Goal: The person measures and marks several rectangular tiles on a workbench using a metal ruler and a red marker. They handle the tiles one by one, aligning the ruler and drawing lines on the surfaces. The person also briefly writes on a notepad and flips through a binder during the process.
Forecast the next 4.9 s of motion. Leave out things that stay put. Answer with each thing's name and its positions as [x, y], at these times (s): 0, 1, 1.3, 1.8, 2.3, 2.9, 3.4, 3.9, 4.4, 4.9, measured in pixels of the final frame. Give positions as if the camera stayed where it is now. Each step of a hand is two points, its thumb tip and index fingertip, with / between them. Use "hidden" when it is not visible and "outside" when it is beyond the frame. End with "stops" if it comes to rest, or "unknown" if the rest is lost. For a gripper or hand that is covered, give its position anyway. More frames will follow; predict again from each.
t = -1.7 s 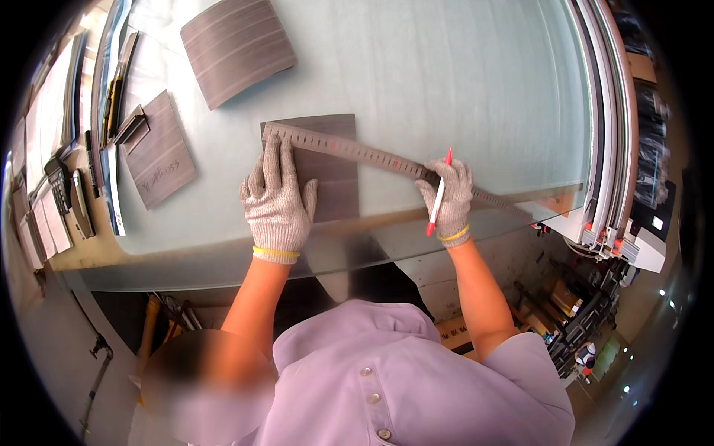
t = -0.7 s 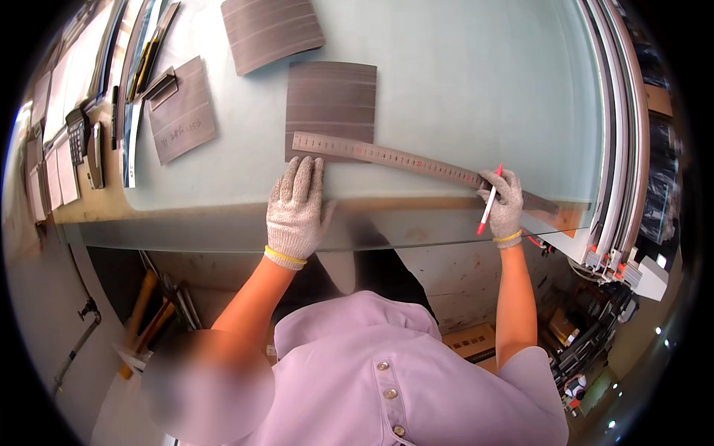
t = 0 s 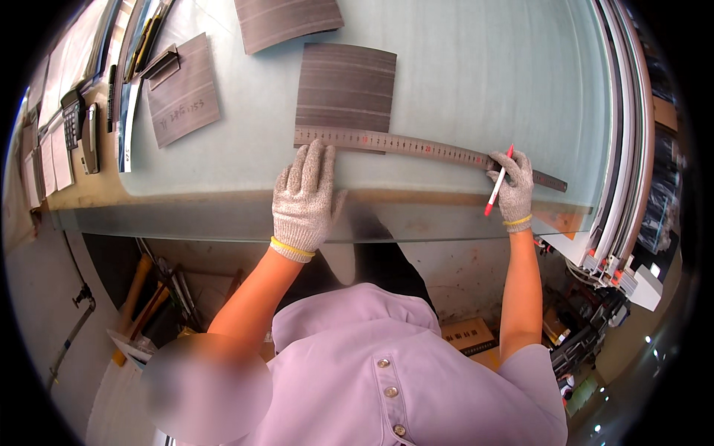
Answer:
metal ruler: [431, 149] [431, 148] [431, 148] [433, 150] [421, 186] [514, 95] [465, 96] [449, 154] [441, 147] [440, 146]
red and white marker: [499, 182] [377, 181] [379, 180] [399, 183] [479, 239] [522, 209] [511, 201] [504, 186] [502, 177] [508, 177]
brown wood-grain tile: [346, 96] [346, 96] [346, 96] [346, 96] [350, 98] [421, 17] stops
brown wood-grain tile: [288, 16] [288, 16] [288, 16] [288, 16] [288, 16] outside [340, 149] [350, 169] stops
left hand: [338, 193]/[330, 147] [337, 191]/[327, 150] [338, 190]/[328, 150] [337, 190]/[328, 148] [335, 190]/[331, 146] [310, 43]/[297, 3] [327, 206]/[332, 179] [343, 189]/[327, 143] stops
right hand: [489, 176]/[494, 155] [348, 163]/[358, 159] [349, 162]/[359, 160] [373, 163]/[379, 159] [467, 231]/[481, 215] [513, 195]/[529, 181] [496, 190]/[508, 168] [494, 182]/[499, 162] [492, 173]/[497, 152] [485, 158]/[489, 144]

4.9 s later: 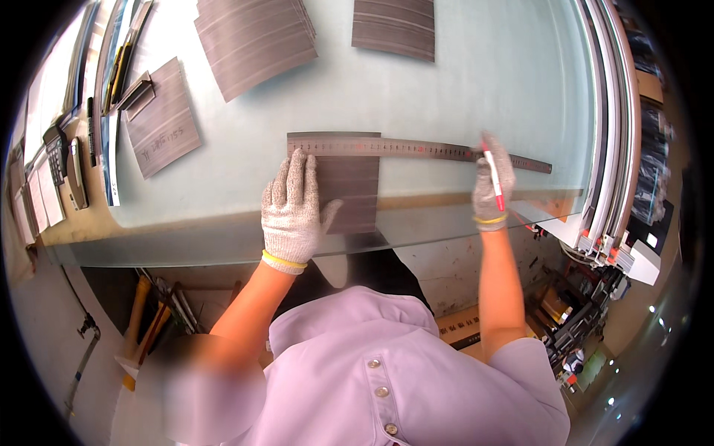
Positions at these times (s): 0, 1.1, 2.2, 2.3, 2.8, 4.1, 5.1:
metal ruler: [424, 149] [422, 149] [414, 181] [411, 189] [417, 147] [438, 157] [437, 157]
red and white marker: [494, 175] [376, 162] [474, 215] [472, 228] [482, 222] [497, 178] [386, 189]
brown wood-grain tile: [334, 183] [334, 183] [332, 178] [333, 177] [350, 110] stops
left hand: [332, 202]/[310, 158] [331, 203]/[308, 159] [328, 194]/[311, 150] [328, 192]/[312, 148] [336, 150]/[330, 105] [345, 208]/[334, 163] [344, 209]/[331, 166]
right hand: [470, 158]/[473, 143] [341, 147]/[348, 143] [455, 208]/[473, 192] [453, 222]/[470, 205] [469, 215]/[480, 195] [488, 173]/[495, 154] [357, 174]/[365, 170]

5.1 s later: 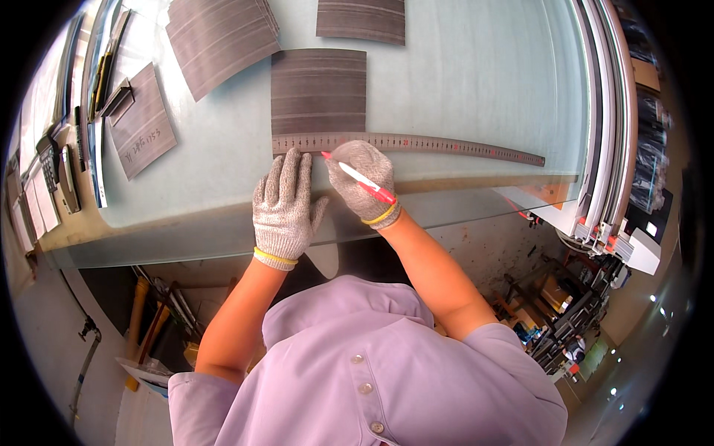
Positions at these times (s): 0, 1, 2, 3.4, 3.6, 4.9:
metal ruler: [413, 143] [415, 143] [492, 95] [421, 145] stops
red and white marker: [358, 177] [441, 163] [490, 196] [468, 168] [468, 164] [365, 146]
brown wood-grain tile: [319, 99] [319, 99] [374, 19] [363, 6] stops
brown wood-grain tile: [222, 46] [222, 46] [222, 46] [323, 170] stops
left hand: [320, 200]/[303, 157] [318, 197]/[302, 154] [363, 80]/[377, 41] [321, 188]/[299, 146] stops
right hand: [328, 164]/[334, 159] [425, 146]/[437, 130] [480, 182]/[495, 167] [454, 164]/[460, 142] [454, 160]/[459, 139] [337, 127]/[343, 124]

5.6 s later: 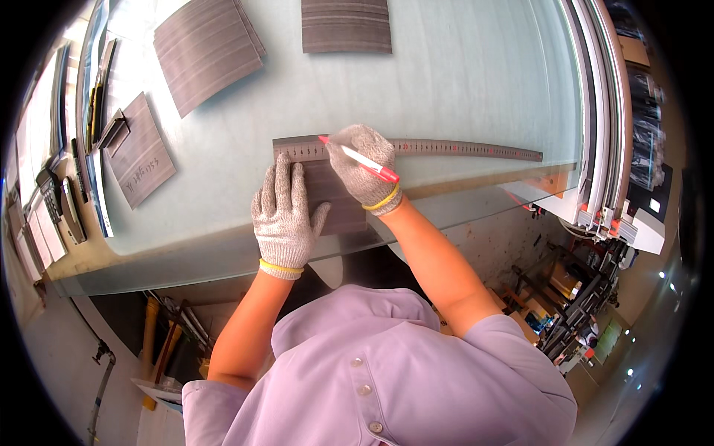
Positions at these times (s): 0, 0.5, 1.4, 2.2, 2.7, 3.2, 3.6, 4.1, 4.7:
metal ruler: [413, 146] [415, 147] [402, 155] [419, 177] [422, 172] [420, 167] [415, 165] [417, 164] [427, 167]
red and white marker: [359, 158] [371, 154] [469, 213] [473, 174] [473, 171] [371, 201] [365, 201] [365, 199] [411, 203]
left hand: [321, 205]/[296, 164] [321, 204]/[296, 164] [312, 167]/[297, 123] [320, 217]/[303, 178] stops
right hand: [329, 146]/[337, 143] [344, 137]/[348, 130] [450, 208]/[457, 184] [463, 172]/[465, 152] [464, 166]/[467, 146] [343, 185]/[344, 173] [331, 186]/[336, 182] [331, 187]/[336, 183] [383, 175]/[388, 164]

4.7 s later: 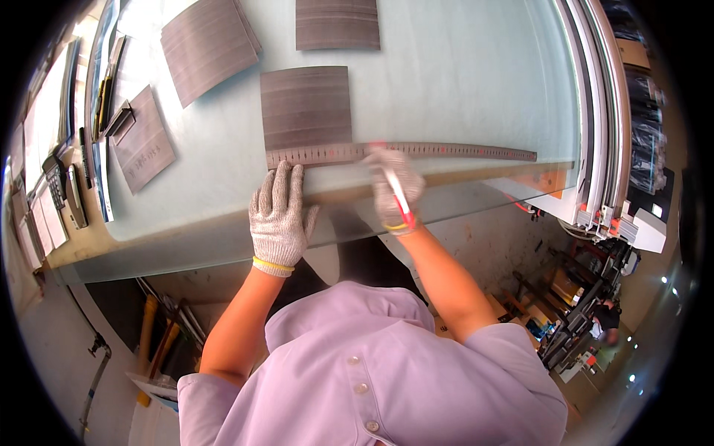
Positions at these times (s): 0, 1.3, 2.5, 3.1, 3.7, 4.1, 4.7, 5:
metal ruler: [408, 149] [472, 61] [389, 91] stops
red and white marker: [395, 186] [474, 137] [414, 138] stops
white binder page: [48, 107] [48, 107] [51, 113] [34, 128] [36, 137] [29, 149] [58, 104] [60, 103]
left hand: [311, 208]/[295, 167] [307, 146]/[306, 114] [48, 181]/[43, 169] stops
right hand: [372, 165]/[376, 154] [480, 142]/[486, 117] [60, 138]/[79, 106] [39, 169]/[37, 141] [42, 163]/[47, 158] [38, 162]/[42, 158] [69, 128]/[90, 106] [75, 129]/[85, 97]

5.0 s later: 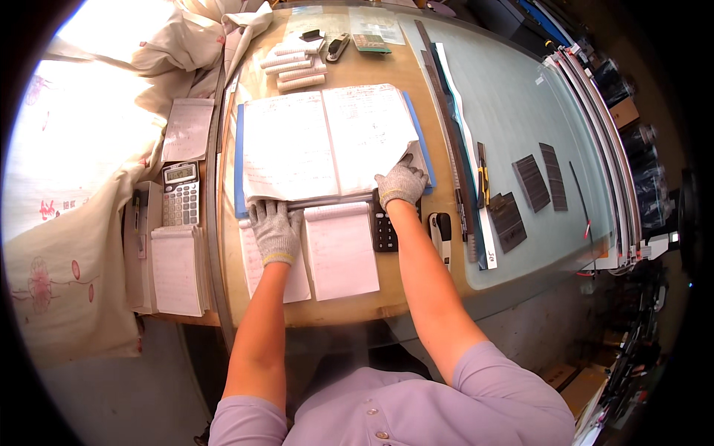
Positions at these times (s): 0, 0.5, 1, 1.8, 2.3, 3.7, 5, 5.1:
right hand: [375, 178]/[411, 159] [379, 173]/[404, 172] [386, 164]/[406, 174] stops

